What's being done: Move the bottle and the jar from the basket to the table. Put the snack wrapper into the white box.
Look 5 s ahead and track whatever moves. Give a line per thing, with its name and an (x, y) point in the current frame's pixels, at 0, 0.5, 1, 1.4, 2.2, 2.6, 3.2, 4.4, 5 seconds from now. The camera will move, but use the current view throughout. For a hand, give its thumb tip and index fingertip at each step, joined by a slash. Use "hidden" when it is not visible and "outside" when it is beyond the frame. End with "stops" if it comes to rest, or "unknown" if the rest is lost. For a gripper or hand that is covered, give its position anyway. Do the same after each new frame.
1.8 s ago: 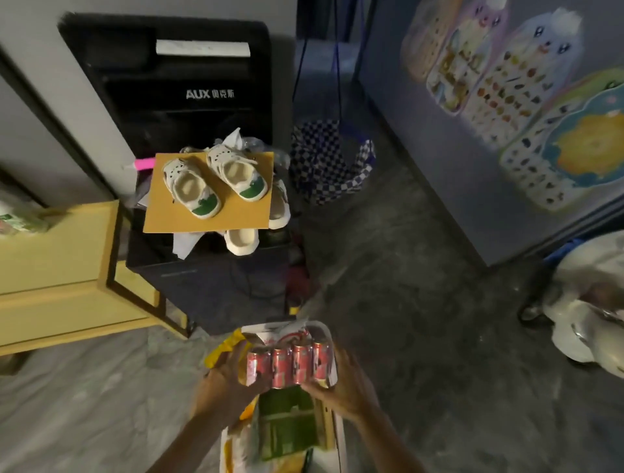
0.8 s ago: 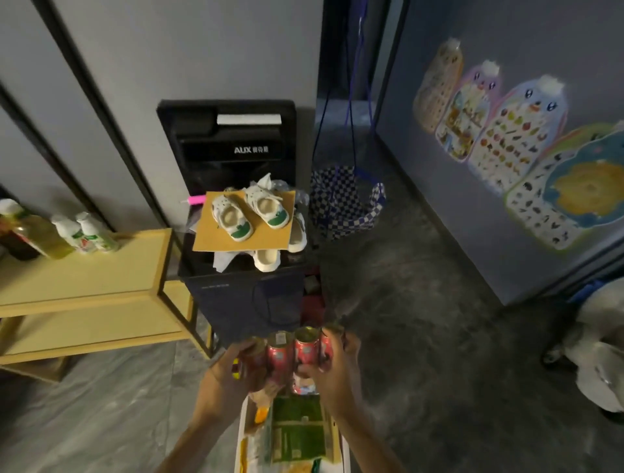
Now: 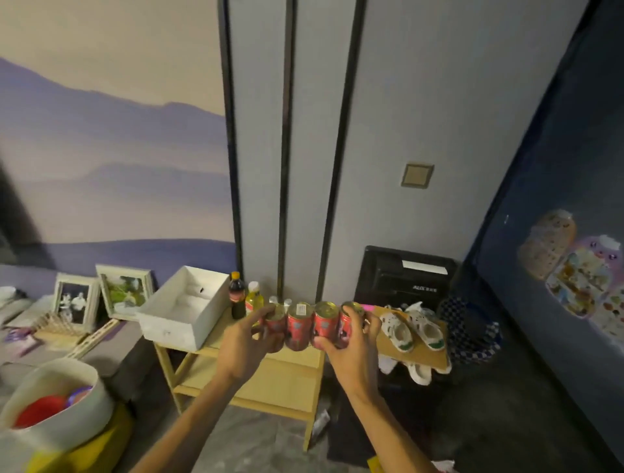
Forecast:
four-pack of red cans: (312, 325) (255, 305) (255, 317) (254, 329) stops
yellow-topped clear snack packet: (375, 465) (375, 465) (375, 465) (375, 465) (375, 465) (375, 465) (375, 465) (375, 465) outside
left hand: (278, 335)/(275, 306) (228, 312)/(223, 286) (234, 315)/(230, 299) (235, 326)/(232, 312) (234, 323)/(232, 307) (236, 295)/(238, 278) (288, 321)/(297, 297) outside/(408, 446) (374, 472)/(369, 458)
right hand: (313, 340)/(341, 306) (254, 311)/(276, 288) (252, 317)/(272, 305) (250, 330)/(268, 319) (247, 325)/(269, 318) (257, 298)/(288, 296) (328, 379)/(373, 406) outside outside

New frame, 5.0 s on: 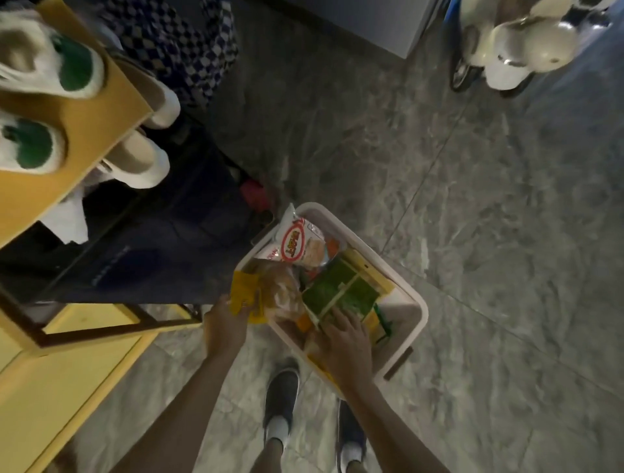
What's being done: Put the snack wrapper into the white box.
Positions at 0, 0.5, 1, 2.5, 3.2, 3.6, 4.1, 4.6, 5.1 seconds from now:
yellow-topped clear snack packet: (263, 295) (264, 271) (140, 286) hidden outside outside outside outside outside
flat green snack pouch: (344, 290) (330, 288) (306, 246) outside outside outside outside outside outside
left hand: (251, 305)/(236, 299) (256, 279)/(249, 279) (78, 299)/(57, 294) unknown
right hand: (314, 332)/(315, 322) (362, 293)/(351, 304) (373, 313)/(362, 358) unknown

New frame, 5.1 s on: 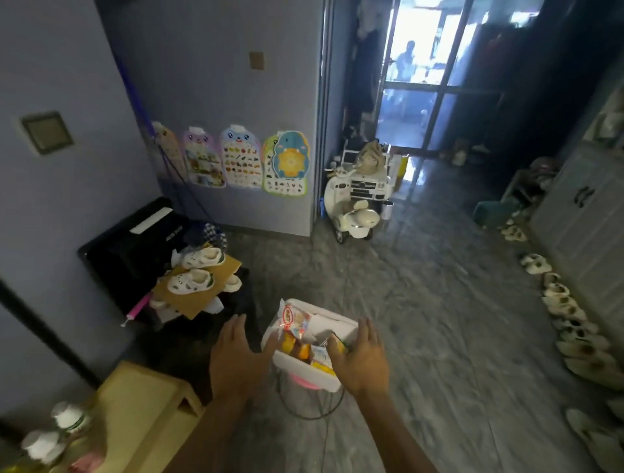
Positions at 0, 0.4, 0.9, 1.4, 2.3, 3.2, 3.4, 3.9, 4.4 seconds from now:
small orange snack packet: (303, 352) (303, 352) (303, 352) (305, 352) (274, 269) outside outside outside outside
yellow and silver barcode packet: (323, 360) (323, 360) (323, 360) (322, 359) (308, 261) outside outside outside outside
left hand: (278, 329)/(244, 313) (307, 294)/(283, 295) (310, 342)/(300, 330) (308, 358)/(306, 344) (291, 265)/(263, 260) outside outside outside outside
right hand: (331, 333)/(362, 319) (338, 306)/(363, 297) (317, 346)/(329, 330) (316, 360)/(322, 351) (304, 259)/(305, 252) outside outside outside outside

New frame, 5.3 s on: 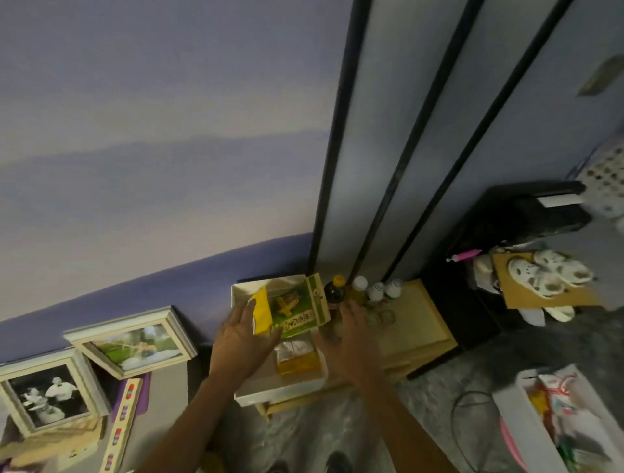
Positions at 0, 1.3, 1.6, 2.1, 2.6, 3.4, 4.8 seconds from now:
white Oishi snack bag: (560, 394) (560, 394) (560, 394) (560, 394) (560, 388) outside (389, 444)
green biscuit packet: (580, 469) (580, 469) (580, 469) (580, 469) (580, 472) outside (450, 390)
left hand: (282, 324)/(256, 298) outside outside outside/(601, 399) (572, 388)/(536, 386) outside (371, 449)/(340, 435)
right hand: (313, 326)/(340, 298) outside outside outside (580, 472)/(570, 440) outside (434, 373)/(425, 334)

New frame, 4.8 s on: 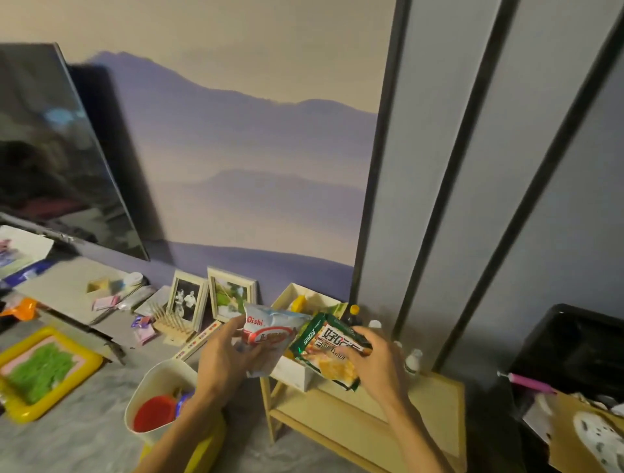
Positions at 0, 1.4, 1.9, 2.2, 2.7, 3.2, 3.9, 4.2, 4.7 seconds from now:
white Oishi snack bag: (270, 335) (280, 325) (271, 317) (278, 318) stops
green biscuit packet: (331, 350) (302, 339) stops
left hand: (265, 344)/(254, 318) (281, 318)/(275, 311) (284, 303)/(277, 287) (344, 310)/(341, 290) outside/(558, 468) outside outside outside outside
right hand: (336, 347)/(352, 328) (308, 335)/(317, 346) (322, 327)/(351, 337) (384, 353)/(442, 382) outside unknown

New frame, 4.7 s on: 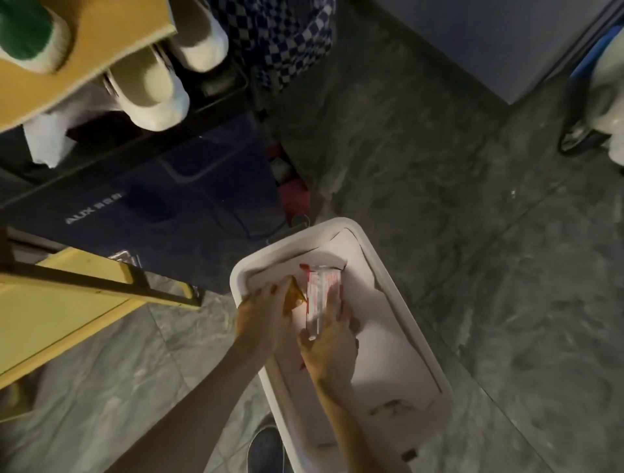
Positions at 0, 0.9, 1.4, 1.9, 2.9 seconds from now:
small yellow-orange snack packet: (293, 295) hidden hidden hidden outside
long red and white snack pack: (322, 302) hidden hidden hidden outside

